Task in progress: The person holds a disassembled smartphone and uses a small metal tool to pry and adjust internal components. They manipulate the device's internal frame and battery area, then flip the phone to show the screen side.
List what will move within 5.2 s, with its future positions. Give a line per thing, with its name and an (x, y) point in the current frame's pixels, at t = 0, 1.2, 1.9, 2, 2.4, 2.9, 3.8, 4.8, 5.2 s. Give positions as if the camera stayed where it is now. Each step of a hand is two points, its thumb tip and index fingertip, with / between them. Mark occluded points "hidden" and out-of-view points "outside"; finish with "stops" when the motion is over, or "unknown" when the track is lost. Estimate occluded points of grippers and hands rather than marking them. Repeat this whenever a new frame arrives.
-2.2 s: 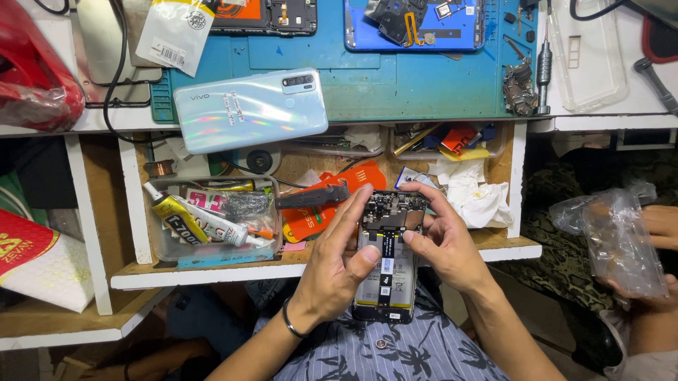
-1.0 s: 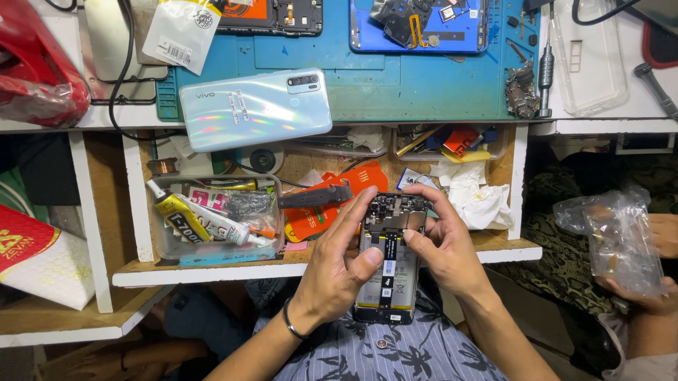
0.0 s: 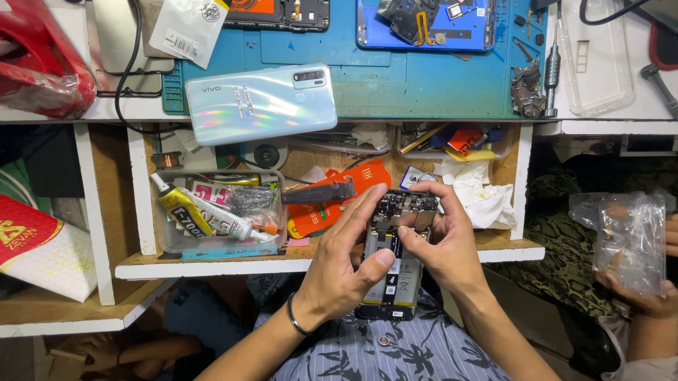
disassembled black smartphone: (395, 255) (393, 249) (412, 198) (432, 169) (502, 63) (522, 34) (516, 44) (526, 28) (527, 26)
left hand: (389, 253)/(383, 189) (372, 242)/(379, 188) (405, 228)/(397, 144) (433, 212)/(422, 118) (524, 160)/(532, 15) (452, 127)/outside (370, 150)/(377, 107) (518, 68)/outside (524, 57)/outside
right hand: (399, 230)/(413, 192) (409, 265)/(428, 190) (382, 220)/(442, 134) (395, 196)/(468, 106) (443, 103)/outside (447, 68)/outside (443, 70)/(603, 24) (446, 63)/(593, 15) (493, 45)/(615, 11)

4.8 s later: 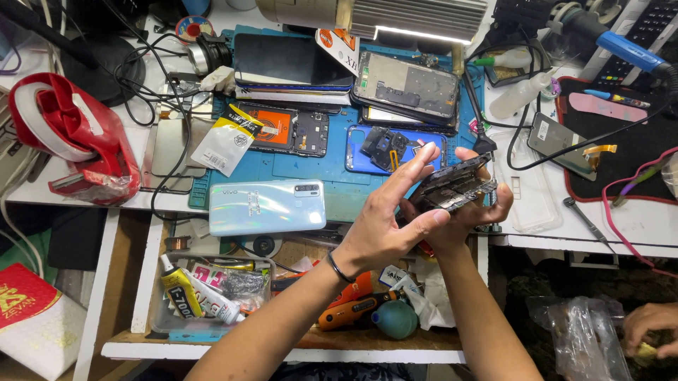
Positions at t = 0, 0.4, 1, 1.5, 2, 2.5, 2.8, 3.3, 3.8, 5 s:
pry blade with black taped handle: (286, 283) (286, 283) hidden hidden hidden hidden hidden hidden hidden (326, 273)
left hand: (442, 215)/(432, 150) (447, 207)/(449, 153) (437, 197)/(451, 148) (428, 215)/(446, 152) (425, 219)/(445, 156) (426, 226)/(443, 156) (424, 223)/(440, 152) (427, 222)/(437, 149) (397, 222)/(409, 150) (312, 279)/(321, 271)
right hand: (404, 198)/(487, 186) (436, 190)/(506, 182) (416, 189)/(499, 181) (408, 214)/(502, 187) (413, 220)/(502, 188) (418, 223)/(505, 193) (417, 220)/(502, 191) (414, 225)/(499, 185) (423, 207)/(504, 192) (419, 203)/(502, 193)

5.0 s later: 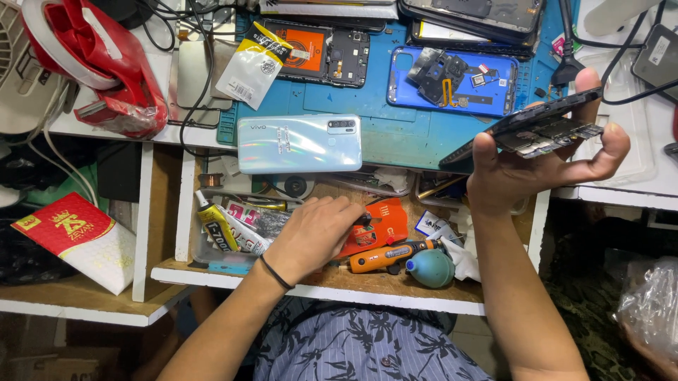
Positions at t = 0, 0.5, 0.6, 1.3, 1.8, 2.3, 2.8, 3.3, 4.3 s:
disassembled black smartphone: (530, 131) (530, 129) (531, 129) (535, 133) (537, 133) (532, 132) (532, 129) (514, 128) (514, 131)
pry blade with black taped handle: (360, 219) (328, 193) (328, 189) (384, 177) (454, 133) (470, 139) (444, 140) (420, 157) (461, 144)
left hand: (345, 224)/(354, 216) (336, 208)/(338, 180) (329, 202)/(344, 167) (424, 183)/(392, 189) (527, 168)/(500, 71) (538, 165)/(476, 150) (470, 161)/(459, 150) (417, 176)/(415, 144) (424, 135)/(429, 157)
right hand: (480, 143)/(603, 130) (482, 143)/(608, 130) (481, 142)/(609, 131) (485, 145)/(609, 133) (487, 143)/(601, 136) (570, 143)/(599, 140) (495, 158)/(610, 129) (491, 154)/(583, 134) (481, 158)/(578, 139)

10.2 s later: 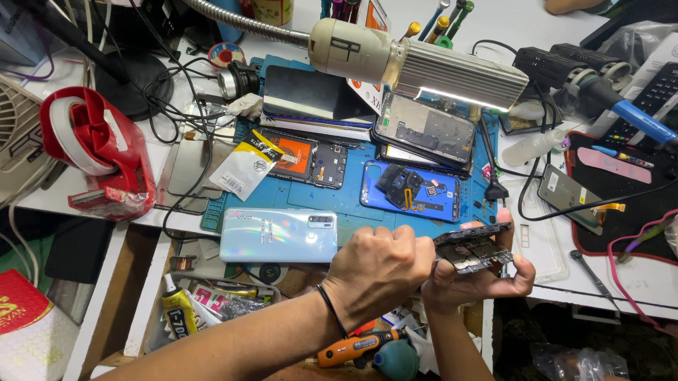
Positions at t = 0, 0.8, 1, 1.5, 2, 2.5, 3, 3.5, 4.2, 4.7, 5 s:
left hand: (408, 245)/(404, 260) (409, 244)/(405, 259) (422, 239)/(404, 258) (434, 247)/(405, 259) (415, 244)/(404, 259) (407, 238)/(402, 257) (409, 243)/(404, 261) (409, 246)/(406, 259) (411, 245)/(405, 257) stops

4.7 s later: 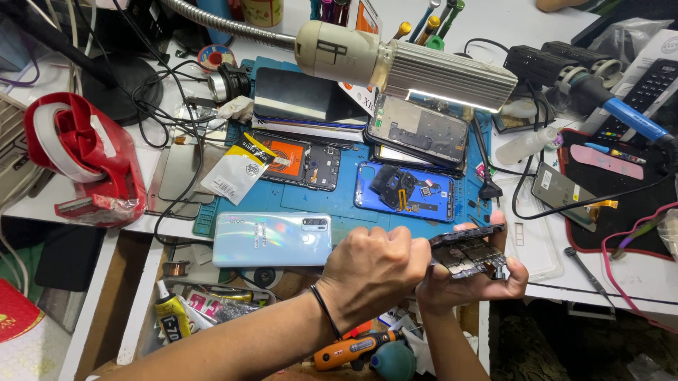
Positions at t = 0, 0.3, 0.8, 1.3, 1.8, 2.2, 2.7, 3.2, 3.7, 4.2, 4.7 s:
pry blade with black taped handle: hidden hidden hidden (337, 320) (327, 322) (319, 324) (319, 324) (319, 324) (319, 324) (319, 324) hidden
metal tweezers: hidden hidden hidden hidden hidden hidden hidden (298, 283) (296, 301) (296, 283) (320, 274)
left hand: (406, 245)/(399, 261) (409, 245)/(402, 260) (392, 295)/(347, 257) (308, 336)/(330, 319) (339, 322)/(338, 315) (282, 295)/(284, 286) (303, 281)/(308, 286) (290, 298)/(289, 290) (284, 322)/(287, 286) (292, 289)/(313, 283) (342, 272)/(337, 290)

